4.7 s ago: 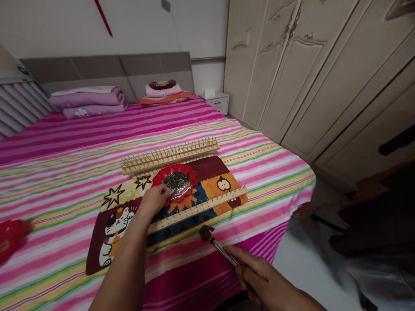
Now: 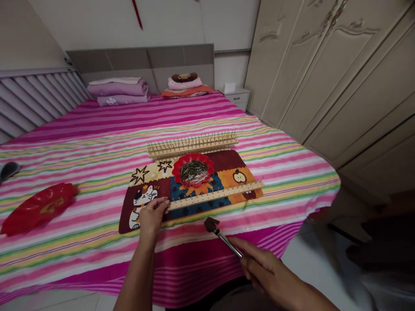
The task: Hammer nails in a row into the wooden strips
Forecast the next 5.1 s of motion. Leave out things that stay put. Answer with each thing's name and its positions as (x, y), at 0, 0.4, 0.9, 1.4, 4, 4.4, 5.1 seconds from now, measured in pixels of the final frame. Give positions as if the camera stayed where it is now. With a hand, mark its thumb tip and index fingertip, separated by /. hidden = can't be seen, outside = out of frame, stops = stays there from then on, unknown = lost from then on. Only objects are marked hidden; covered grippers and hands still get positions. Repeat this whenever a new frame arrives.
claw hammer: (229, 244) (227, 243) (191, 211) (183, 209) (249, 228) stops
left hand: (170, 199)/(167, 198) (169, 200)/(167, 200) (170, 203)/(170, 204) (169, 204)/(170, 205) (191, 221)/(190, 215) (200, 174)/(202, 176) (200, 174)/(201, 177)
right hand: (241, 259)/(225, 239) (239, 257)/(223, 237) (199, 218)/(184, 207) (193, 216)/(178, 205) (263, 243)/(250, 227) (264, 241)/(251, 226) (266, 240)/(253, 225)

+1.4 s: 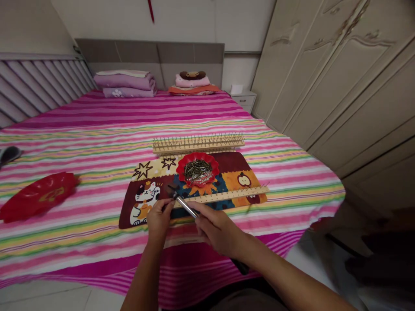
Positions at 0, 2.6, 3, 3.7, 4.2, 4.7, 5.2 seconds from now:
claw hammer: (189, 209) (251, 233) (251, 232) (254, 233) (254, 233) (259, 235) (263, 234)
metal nail: hidden hidden hidden (207, 173) (224, 174) (237, 187) (235, 187)
left hand: (172, 202)/(173, 204) (194, 222)/(193, 216) (204, 175)/(206, 176) (204, 174)/(205, 178) (230, 174)/(222, 176) (239, 188)/(236, 188) (236, 187)/(234, 188)
right hand: (199, 217)/(184, 205) (265, 249)/(253, 232) (267, 248)/(254, 231) (268, 246)/(256, 230) (268, 247)/(255, 232) (270, 246)/(258, 230) (274, 245)/(260, 230)

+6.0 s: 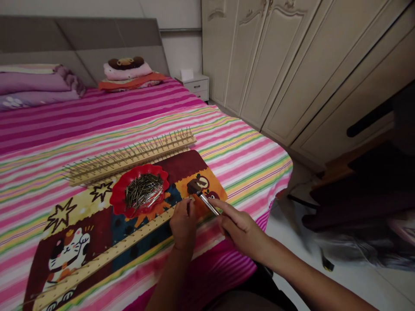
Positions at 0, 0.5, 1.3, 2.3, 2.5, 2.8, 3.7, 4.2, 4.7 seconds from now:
claw hammer: (210, 206) (228, 216) (234, 219) (236, 224) (235, 226) (229, 223) (224, 239) stops
metal nail: hidden hidden (147, 190) (182, 203) stops
left hand: (190, 201)/(191, 200) (180, 201)/(181, 200) (149, 191)/(149, 194) (183, 205)/(182, 204) (183, 204)/(182, 203) (184, 204)/(185, 203) (177, 210)/(178, 207) (152, 198)/(153, 199) (148, 197)/(148, 199)
right hand: (218, 218)/(206, 201) (233, 225)/(223, 207) (242, 229)/(232, 212) (242, 235)/(232, 217) (241, 236)/(231, 219) (233, 231)/(223, 213) (233, 249)/(220, 231) (232, 252)/(220, 233) (232, 252)/(220, 234)

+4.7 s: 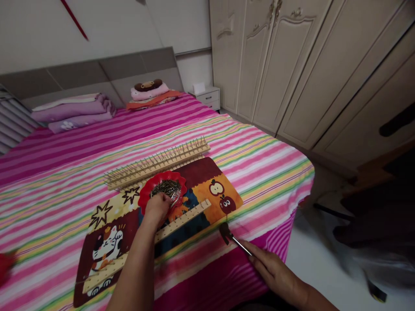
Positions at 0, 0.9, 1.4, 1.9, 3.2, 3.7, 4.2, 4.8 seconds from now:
metal nail: (169, 200) (193, 215) (194, 211) stops
metal nail: hidden hidden hidden hidden hidden hidden (168, 208) (174, 227)
left hand: (169, 199)/(170, 202) (196, 215)/(193, 215) (194, 211)/(194, 211) (195, 212)/(195, 211) (170, 207)/(172, 206) (170, 201)/(172, 203) (170, 212)/(167, 206) (173, 230)/(173, 224)
right hand: (251, 257)/(237, 238) (251, 259)/(236, 240) (250, 260)/(236, 241) (250, 260)/(236, 241) (251, 260)/(237, 239) (250, 261)/(235, 244) stops

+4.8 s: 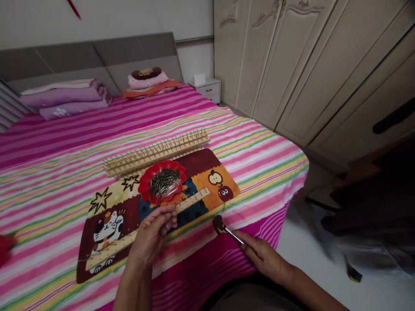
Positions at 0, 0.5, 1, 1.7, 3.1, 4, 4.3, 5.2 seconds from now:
metal nail: (175, 210) (191, 213) (188, 205) (189, 200) stops
metal nail: hidden hidden hidden hidden hidden hidden (167, 184) (183, 204)
left hand: (174, 213)/(173, 208) (194, 216)/(188, 210) (189, 207)/(187, 204) (190, 201)/(191, 200) (168, 194)/(170, 193) (169, 190)/(171, 192) (169, 186)/(168, 186) (183, 204)/(185, 203)

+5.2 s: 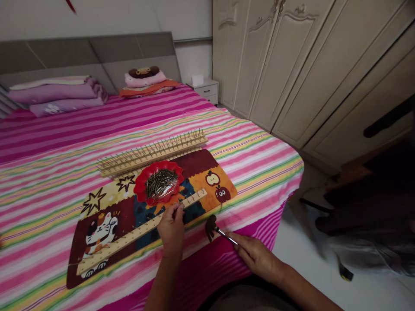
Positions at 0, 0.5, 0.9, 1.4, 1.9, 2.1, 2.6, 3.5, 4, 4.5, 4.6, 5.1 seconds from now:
claw hammer: (228, 238) (228, 238) (226, 233) (202, 217) (227, 239) (227, 240) (228, 239) (227, 240) (227, 239) (222, 230) (215, 226) (199, 221)
left hand: (180, 205)/(181, 204) (180, 205)/(181, 204) (181, 207)/(184, 205) (182, 208)/(185, 206) (166, 204)/(168, 202) (163, 192)/(165, 193) (162, 190)/(165, 192) (172, 211)/(169, 209) (174, 208)/(173, 208) (176, 209)/(179, 208) stops
right hand: (237, 246)/(223, 233) (237, 246)/(223, 232) (233, 241)/(221, 226) (208, 224)/(198, 212) (235, 249)/(221, 234) (236, 248)/(222, 234) (235, 246)/(222, 232) (234, 247)/(222, 234) (234, 248)/(222, 233) (229, 238)/(218, 223) (220, 233)/(210, 218) (207, 232)/(196, 217)

